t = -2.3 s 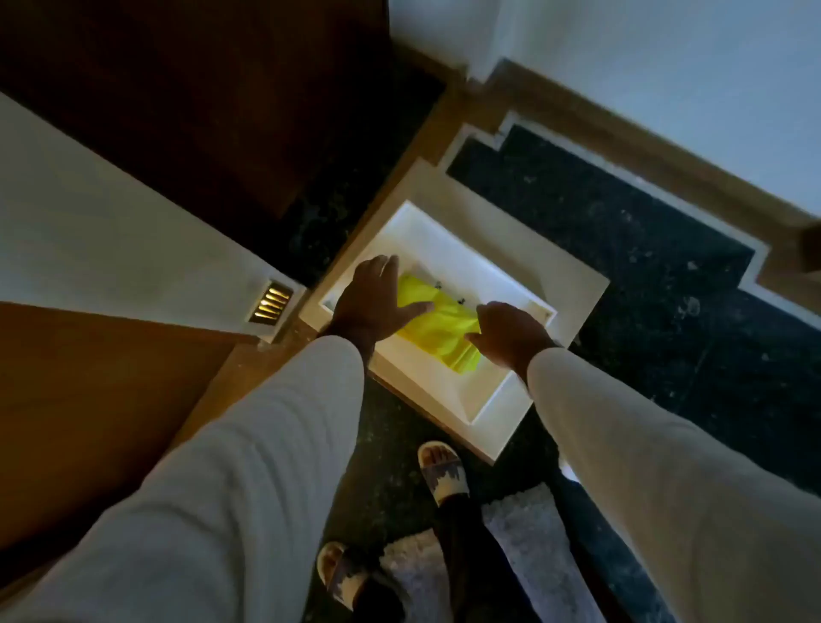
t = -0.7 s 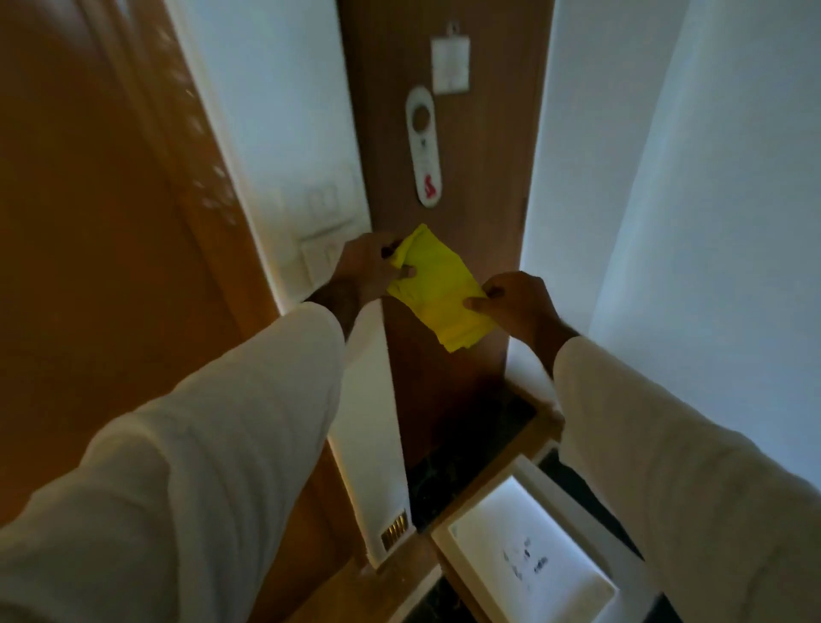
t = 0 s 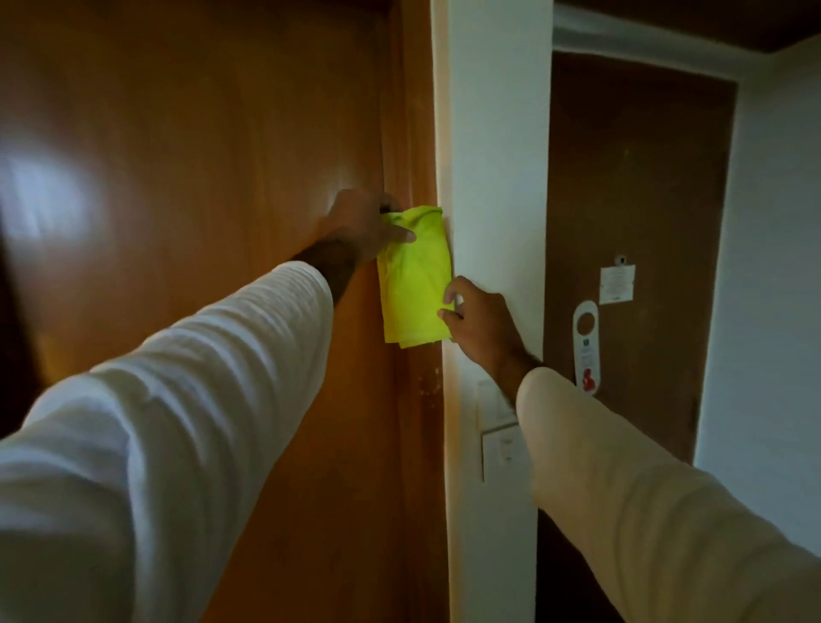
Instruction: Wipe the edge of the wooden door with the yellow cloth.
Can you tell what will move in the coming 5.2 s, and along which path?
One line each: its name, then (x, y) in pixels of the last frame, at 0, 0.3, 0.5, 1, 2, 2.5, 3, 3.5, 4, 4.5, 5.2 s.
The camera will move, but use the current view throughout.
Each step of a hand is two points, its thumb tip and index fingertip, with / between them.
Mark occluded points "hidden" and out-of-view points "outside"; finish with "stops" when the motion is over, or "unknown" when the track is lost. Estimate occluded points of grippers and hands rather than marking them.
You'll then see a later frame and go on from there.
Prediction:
yellow cloth: (416, 276) (408, 240) (409, 245) (410, 228) (405, 201) (416, 413) (407, 248) (409, 199) (403, 192) (412, 337) (405, 205)
left hand: (415, 237)/(399, 217) (414, 199)/(397, 181) (413, 204)/(396, 186) (408, 202)/(395, 187) (358, 245)/(338, 193) (363, 250)/(340, 194) stops
right hand: (441, 314)/(449, 308) (425, 272)/(427, 252) (434, 271)/(432, 259) (413, 243)/(415, 212) (378, 217)/(411, 179) (397, 427)/(419, 405) (390, 261)/(414, 223) (397, 245)/(418, 206) (394, 196)/(414, 157) (407, 344)/(426, 315) (397, 212)/(416, 173)

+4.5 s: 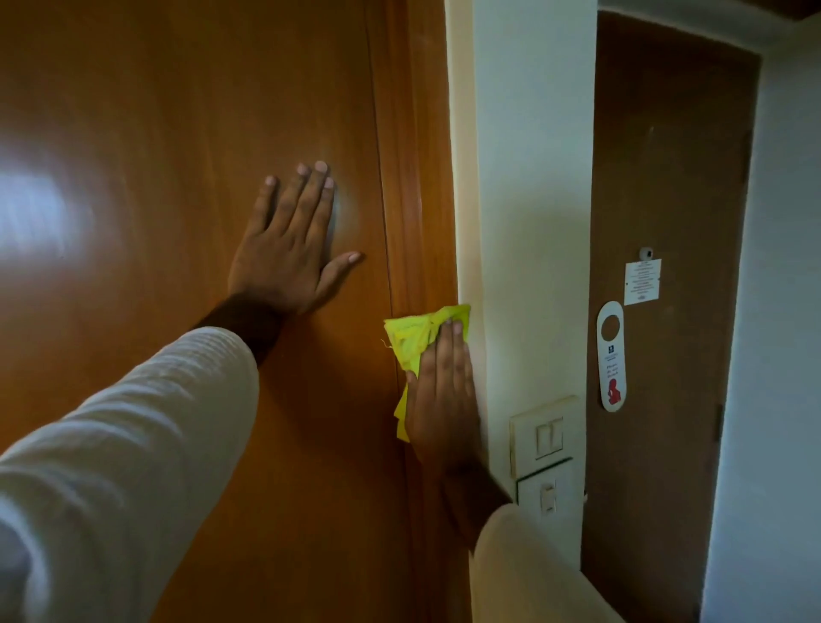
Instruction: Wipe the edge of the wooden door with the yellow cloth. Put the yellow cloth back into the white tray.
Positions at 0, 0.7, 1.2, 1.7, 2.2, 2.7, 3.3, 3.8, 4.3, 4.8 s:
yellow cloth: (423, 362) (412, 185) (424, 404) (409, 180) (426, 377) (412, 213) (415, 289) (416, 288) (421, 296) (517, 289)
left hand: (357, 248)/(323, 172) (357, 249)/(324, 171) (357, 248)/(323, 172) (355, 249)/(322, 171) (356, 249)/(323, 173) (354, 250)/(323, 174) (360, 228)/(340, 180) (409, 247)/(400, 249) (392, 243)/(403, 251) (444, 266)/(452, 268)
right hand: (415, 369)/(441, 331) (400, 196)/(425, 142) (419, 409)/(440, 381) (397, 190)/(423, 135) (415, 392)/(438, 358) (393, 220)/(426, 167) (387, 299)/(429, 246) (386, 308)/(428, 253) (434, 299)/(456, 250) (567, 311)/(561, 297)

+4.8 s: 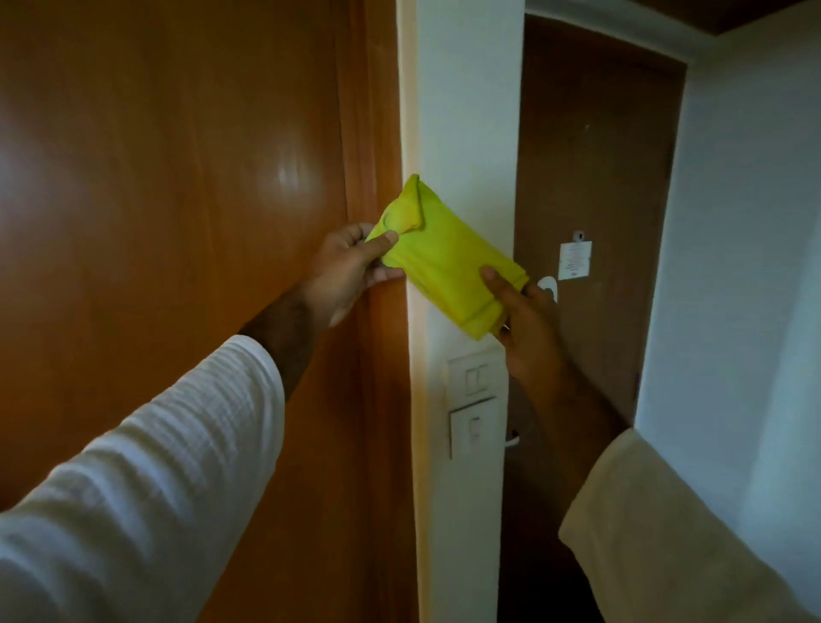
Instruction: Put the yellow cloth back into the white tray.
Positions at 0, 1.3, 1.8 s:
yellow cloth: (446, 258) outside outside
left hand: (391, 239)/(397, 241) outside outside
right hand: (482, 275)/(481, 266) outside outside

